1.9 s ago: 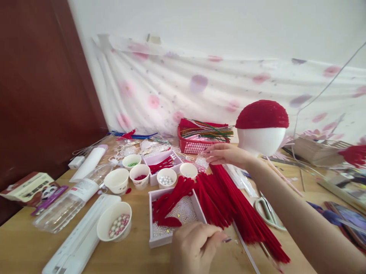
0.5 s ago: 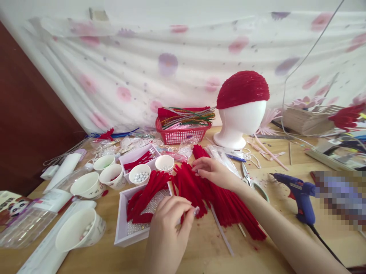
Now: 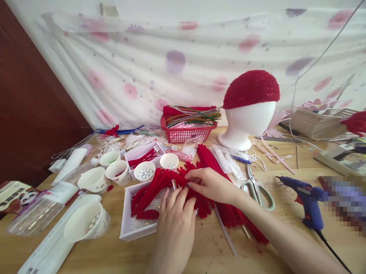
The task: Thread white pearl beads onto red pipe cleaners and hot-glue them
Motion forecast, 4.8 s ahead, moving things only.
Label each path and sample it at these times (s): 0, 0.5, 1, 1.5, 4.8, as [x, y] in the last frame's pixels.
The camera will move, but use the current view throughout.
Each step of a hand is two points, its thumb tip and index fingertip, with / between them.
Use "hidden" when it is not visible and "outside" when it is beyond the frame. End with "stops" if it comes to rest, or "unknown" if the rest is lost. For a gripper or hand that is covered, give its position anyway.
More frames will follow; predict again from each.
folded red pipe cleaner: hidden hidden [209, 166] [214, 172] [192, 246]
left hand: [187, 206]/[195, 198] [189, 213]/[200, 209] [153, 171]/[151, 168] [155, 173]/[153, 168] [185, 223]/[188, 221]
right hand: [190, 184]/[185, 186] [195, 172]/[195, 171] [199, 164]/[196, 164] [204, 162]/[205, 167] unknown

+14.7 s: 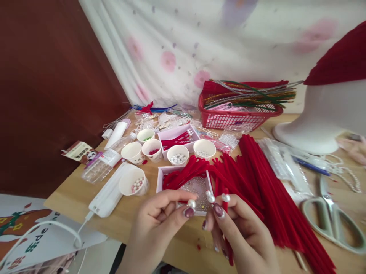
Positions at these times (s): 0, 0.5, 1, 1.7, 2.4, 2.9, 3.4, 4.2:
folded red pipe cleaner: [226, 228] [223, 236] [221, 244] [231, 245] [263, 263] [260, 267] [232, 273] [231, 270]
small white pearl bead: [226, 198] [224, 203] [224, 204] [228, 207] [256, 222] [256, 223] [224, 241] [220, 233]
small white pearl bead: [210, 198] [208, 200] [210, 202] [214, 210] [237, 225] [227, 222] [214, 260] [211, 251]
large white pearl bead: [192, 204] [203, 205] [203, 206] [211, 208] [238, 225] [231, 227] [220, 266] [218, 257]
left hand: [193, 206]/[191, 202] [197, 205]/[202, 203] [197, 204]/[206, 200] [208, 202]/[209, 198] [243, 215]/[236, 219] [213, 195]/[221, 198] [209, 201]/[219, 188] [212, 202]/[226, 191]
right hand: [213, 205]/[209, 216] [211, 208]/[208, 212] [212, 212]/[211, 220] [215, 213]/[215, 230] [243, 227]/[236, 253] [241, 230]/[229, 249] [229, 246]/outside [217, 234]/outside

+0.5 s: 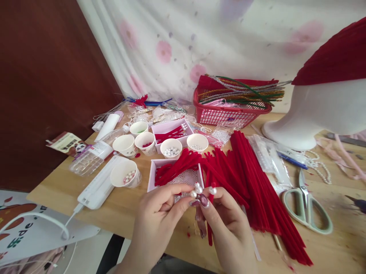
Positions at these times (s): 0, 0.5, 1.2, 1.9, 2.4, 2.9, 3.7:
folded red pipe cleaner: [210, 221] [208, 227] [217, 228] [244, 241] [241, 245] [217, 252] [215, 249]
small white pearl bead: [213, 191] [213, 192] [217, 194] [240, 207] [241, 208] [211, 224] [208, 218]
small white pearl bead: [198, 189] [199, 191] [203, 197] [224, 211] [215, 208] [201, 241] [199, 234]
large white pearl bead: [193, 194] [193, 194] [201, 196] [224, 211] [218, 213] [206, 246] [204, 239]
left hand: [187, 194]/[193, 192] [187, 193]/[196, 189] [197, 190]/[199, 187] [229, 201]/[223, 206] [203, 184]/[210, 187] [199, 190]/[209, 178] [202, 191]/[215, 181]
right hand: [200, 196]/[197, 200] [201, 199]/[200, 207] [204, 200]/[203, 216] [229, 212]/[222, 235] [227, 214]/[216, 232] [215, 228]/[195, 264] [204, 218]/[201, 260]

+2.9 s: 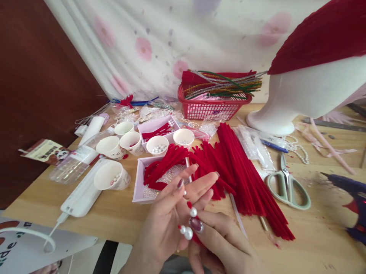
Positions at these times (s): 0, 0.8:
right hand: [194, 214]/[179, 254] [187, 208]/[186, 249]

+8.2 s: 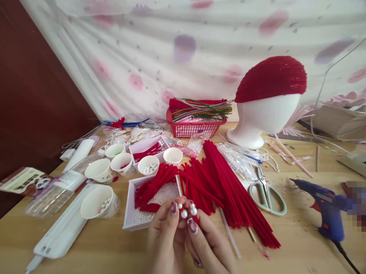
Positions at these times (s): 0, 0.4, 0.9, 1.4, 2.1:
folded red pipe cleaner: [195, 221] [203, 227] [205, 225] [202, 224] [197, 223]
small white pearl bead: [180, 205] [186, 211] [190, 210] [189, 210] [182, 211]
small white pearl bead: [193, 206] [200, 209] [203, 206] [200, 205] hidden
large white pearl bead: [194, 211] [201, 214] [204, 211] [201, 210] [196, 213]
large white pearl bead: [184, 214] [190, 216] [193, 214] [192, 213] hidden
left hand: [184, 205]/[179, 206] [187, 206]/[187, 208] [191, 206]/[191, 204] [194, 208]/[191, 206] [195, 203]/[197, 208]
right hand: [191, 222]/[176, 229] [194, 220]/[180, 228] [196, 219]/[181, 224] [195, 220]/[178, 215] [188, 220]/[172, 222]

